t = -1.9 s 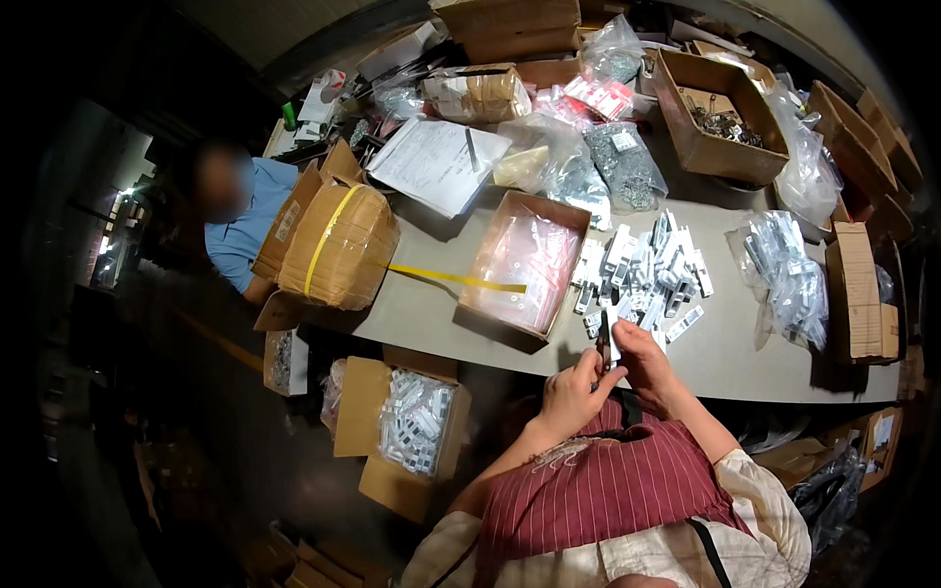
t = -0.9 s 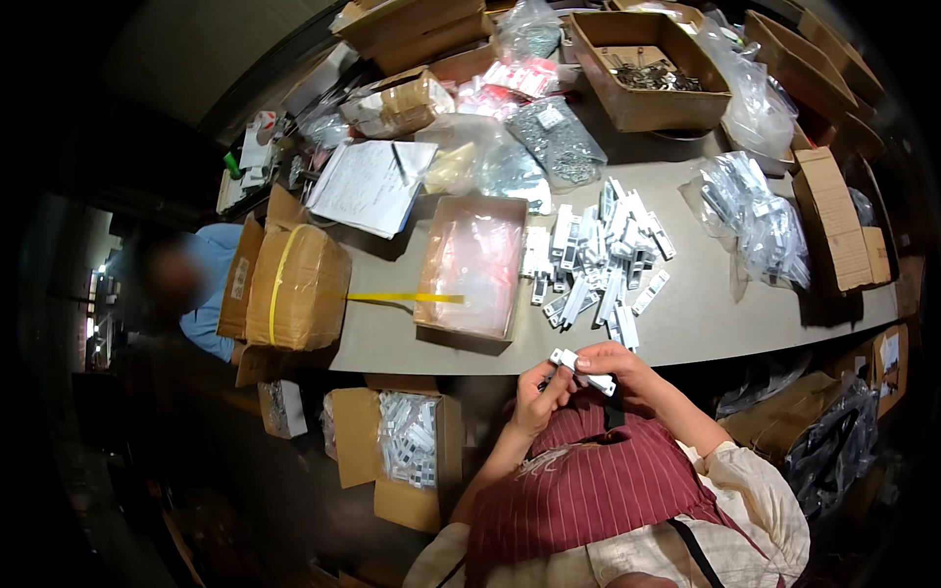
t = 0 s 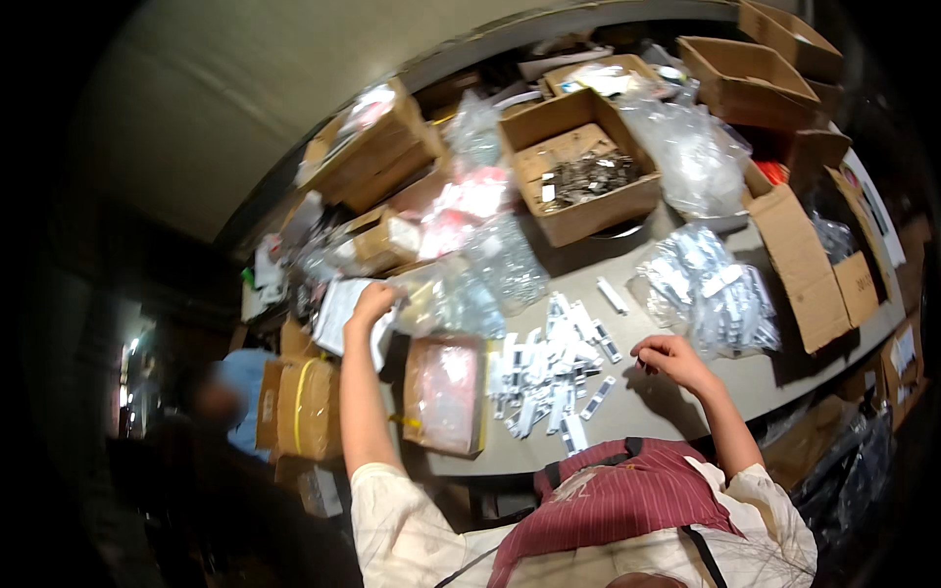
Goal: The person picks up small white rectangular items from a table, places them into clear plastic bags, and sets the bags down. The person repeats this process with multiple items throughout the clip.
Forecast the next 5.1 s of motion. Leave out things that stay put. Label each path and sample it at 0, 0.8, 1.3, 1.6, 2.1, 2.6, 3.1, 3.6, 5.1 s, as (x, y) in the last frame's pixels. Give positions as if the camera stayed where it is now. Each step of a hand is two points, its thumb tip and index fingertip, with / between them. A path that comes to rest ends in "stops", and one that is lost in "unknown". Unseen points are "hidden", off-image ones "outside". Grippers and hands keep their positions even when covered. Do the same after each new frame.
white rectangular latch: hidden hidden (635, 358) (625, 373) (619, 448) (624, 402) (616, 403) (607, 407) (604, 401)
left hand: (402, 287)/(401, 297) (415, 340)/(419, 327) (585, 408)/(592, 403) (583, 399)/(584, 384) (604, 426)/(590, 414) (553, 436)/(540, 444) (533, 410)/(528, 432) (565, 411)/(575, 427) (580, 436)/(576, 449)
right hand: (642, 354)/(634, 356) (652, 310)/(650, 275) (650, 363)/(641, 338) (625, 387)/(634, 377) (611, 412)/(596, 441) (625, 371)/(607, 397) (624, 369)/(600, 394) (619, 372)/(592, 395) (611, 374)/(593, 393)

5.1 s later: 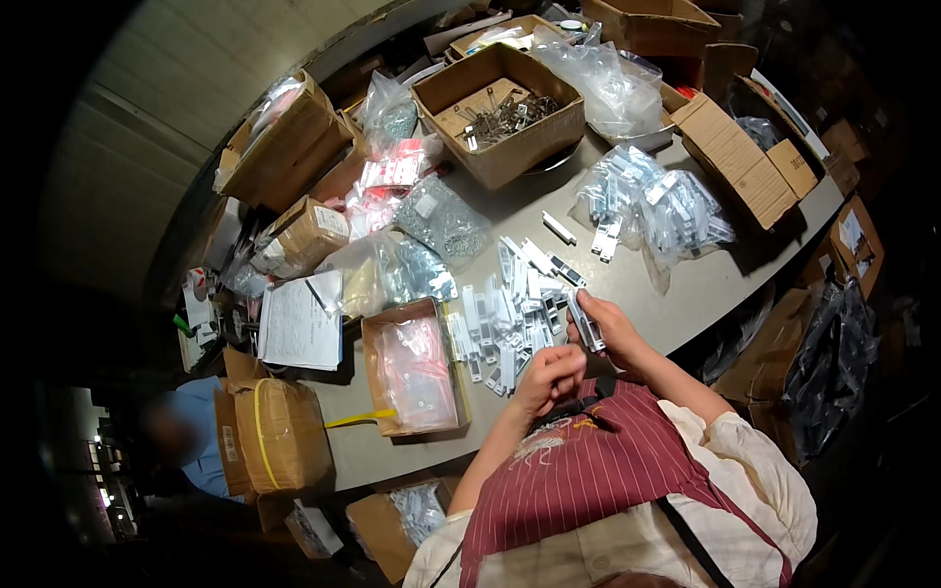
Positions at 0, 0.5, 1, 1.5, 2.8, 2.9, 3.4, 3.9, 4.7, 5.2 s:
white rectangular latch: (585, 322) (575, 323) (573, 327) (570, 274) (570, 274) (570, 274) hidden hidden hidden hidden
white rectangular latch: (598, 241) (598, 241) (598, 241) (600, 237) (567, 315) (567, 314) (584, 316) (581, 320) (574, 328) hidden
white rectangular latch: (609, 245) (609, 245) (609, 245) (609, 245) (609, 245) (609, 245) (609, 245) (609, 245) (616, 265) (586, 319)
left hand: (575, 362)/(574, 380) (587, 345)/(581, 353) (573, 366)/(582, 381) (558, 345)/(573, 359) (555, 316)/(568, 329) (554, 316)/(567, 328) (533, 325)/(548, 337) (595, 347)/(584, 359) (583, 355)/(591, 376) (575, 322)/(588, 342)
right hand: (584, 292)/(570, 319) (572, 310)/(573, 318) (564, 301)/(559, 325) (595, 246)/(611, 230) (571, 328)/(576, 320) (569, 328)/(577, 318) (588, 287)/(578, 308) (581, 309)/(580, 308) (609, 271)/(622, 245) (605, 326)/(601, 314)

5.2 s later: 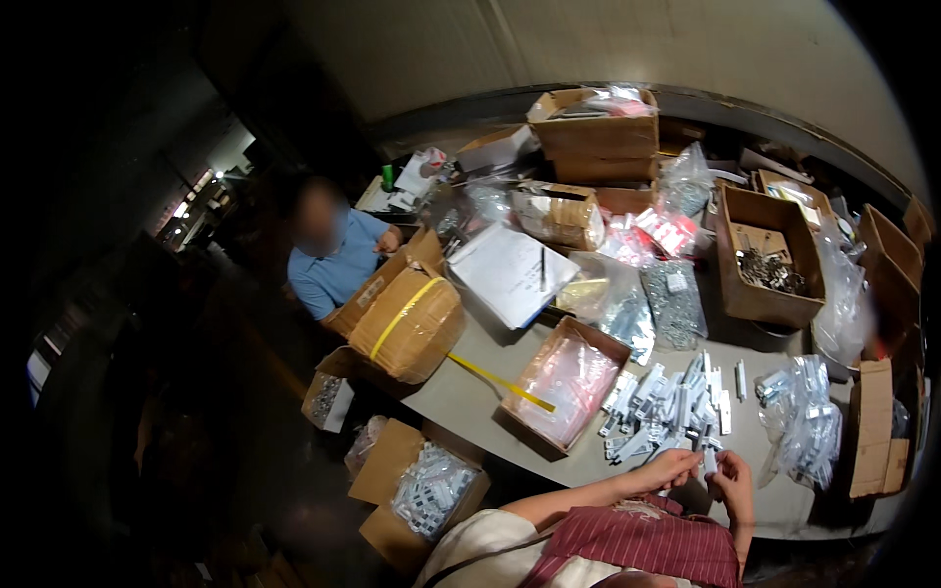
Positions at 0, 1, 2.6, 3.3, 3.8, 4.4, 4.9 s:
bunch of white latches: hidden hidden (774, 388) (745, 416) (735, 455) (762, 467) (743, 477)
left hand: (701, 453)/(692, 475) (692, 455)/(686, 473) (589, 283)/(594, 285) (615, 350)/(621, 324) (725, 468)/(725, 461) (746, 461)/(748, 450) (735, 480)/(725, 455)
right hand: (712, 474)/(717, 464) (721, 442)/(722, 449) (765, 417)/(764, 413) (750, 417)/(749, 419) (737, 468)/(731, 456) (771, 472)/(755, 468) (749, 468)/(733, 483)

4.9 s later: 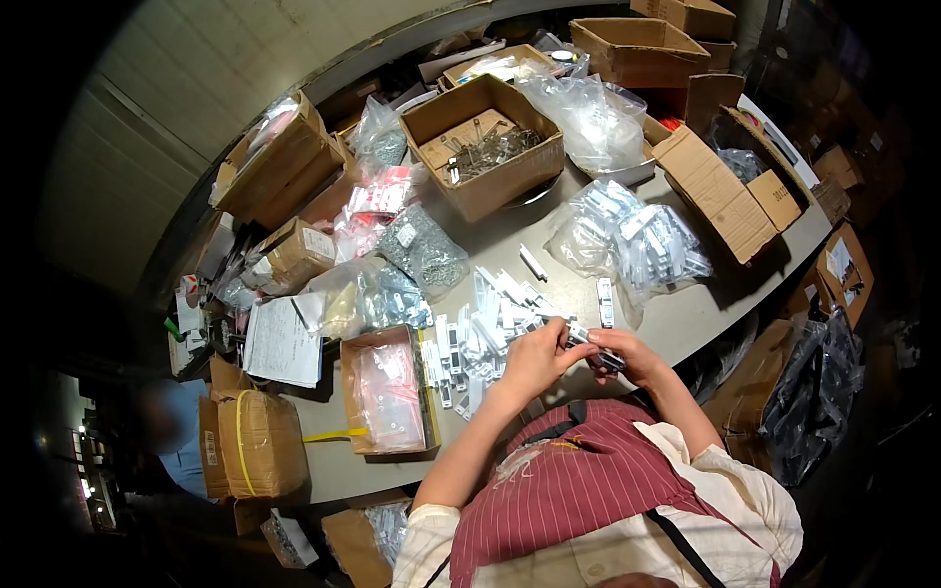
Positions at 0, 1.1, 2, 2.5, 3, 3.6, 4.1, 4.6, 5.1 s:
bunch of white latches: (594, 348) (583, 351) (579, 352) (572, 365) (572, 357) (583, 337) (570, 335) (579, 321) (582, 331)
left hand: (592, 353)/(562, 341) (546, 355)/(544, 360) (513, 343)/(514, 355) (570, 352)/(546, 345) (568, 354)/(542, 343) (549, 346)/(546, 353) (550, 354)/(554, 366) (543, 345)/(543, 352) (533, 365)/(547, 366)
right hand: (595, 334)/(594, 356) (585, 329)/(573, 356) (581, 331)/(569, 358) (574, 340)/(566, 364) (582, 329)/(581, 353) (592, 304)/(580, 323) (574, 307)/(564, 331) (584, 302)/(566, 317) (593, 310)/(573, 313)

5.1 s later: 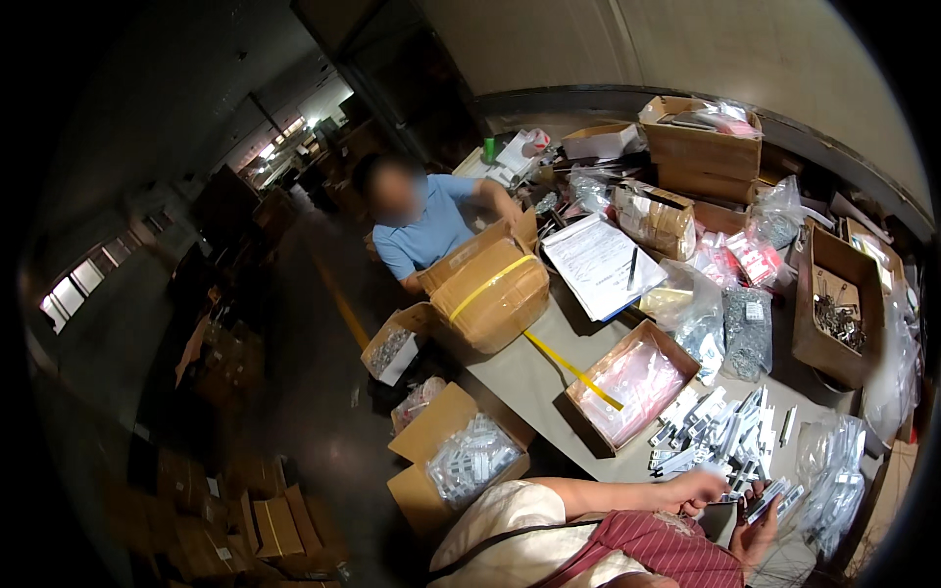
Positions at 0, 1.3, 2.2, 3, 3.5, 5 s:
bunch of white latches: (765, 501) (738, 483) (752, 490) (733, 493) (722, 495) (754, 497)
left hand: (721, 486)/(724, 496) (723, 477)/(706, 493) (704, 454)/(690, 472) (717, 491)/(702, 502) (717, 490)/(705, 494) (648, 244)/(660, 266)
right hand: (782, 497)/(771, 484) (741, 487)/(753, 471) (755, 495)/(763, 476) (742, 494)/(742, 479) (730, 491)/(726, 479) (764, 492)/(760, 482)

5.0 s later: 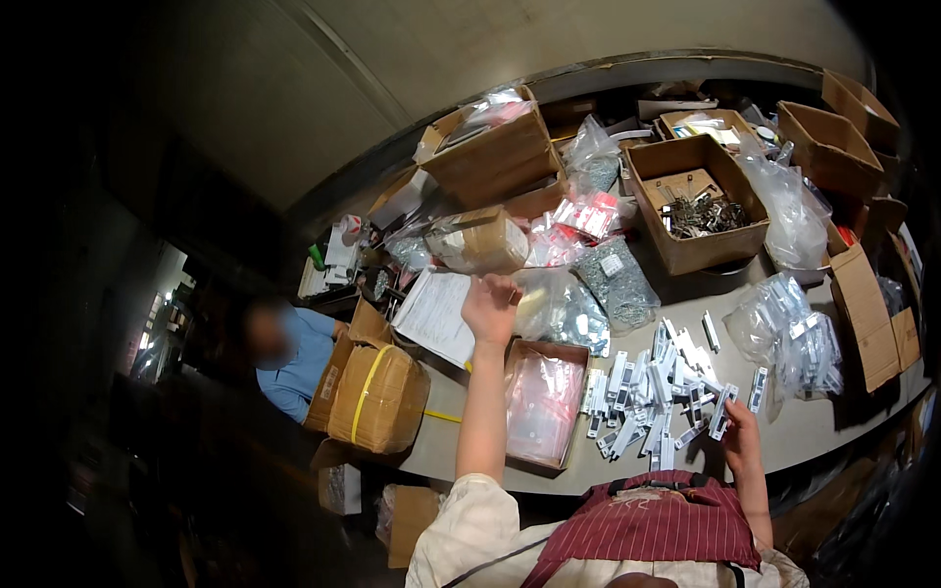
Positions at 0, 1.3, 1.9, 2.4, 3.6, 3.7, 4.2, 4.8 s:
white rectangular latch: (757, 390) (742, 395) (724, 402) (707, 459) (725, 421) (720, 425) (746, 411) (709, 453)
left hand: (473, 276)/(495, 288) (530, 345)/(540, 380) (642, 397)/(641, 421) (698, 438)/(684, 447) (680, 426)/(684, 433) (684, 422)/(688, 428) (683, 423)/(685, 423) (695, 433)/(685, 443)
right hand: (728, 402)/(718, 396) (739, 409)/(748, 409) (725, 417)/(720, 419) (702, 444)/(690, 456) (732, 406)/(727, 397) (727, 406)/(720, 400) (747, 395)/(734, 399) (700, 428)/(688, 430)

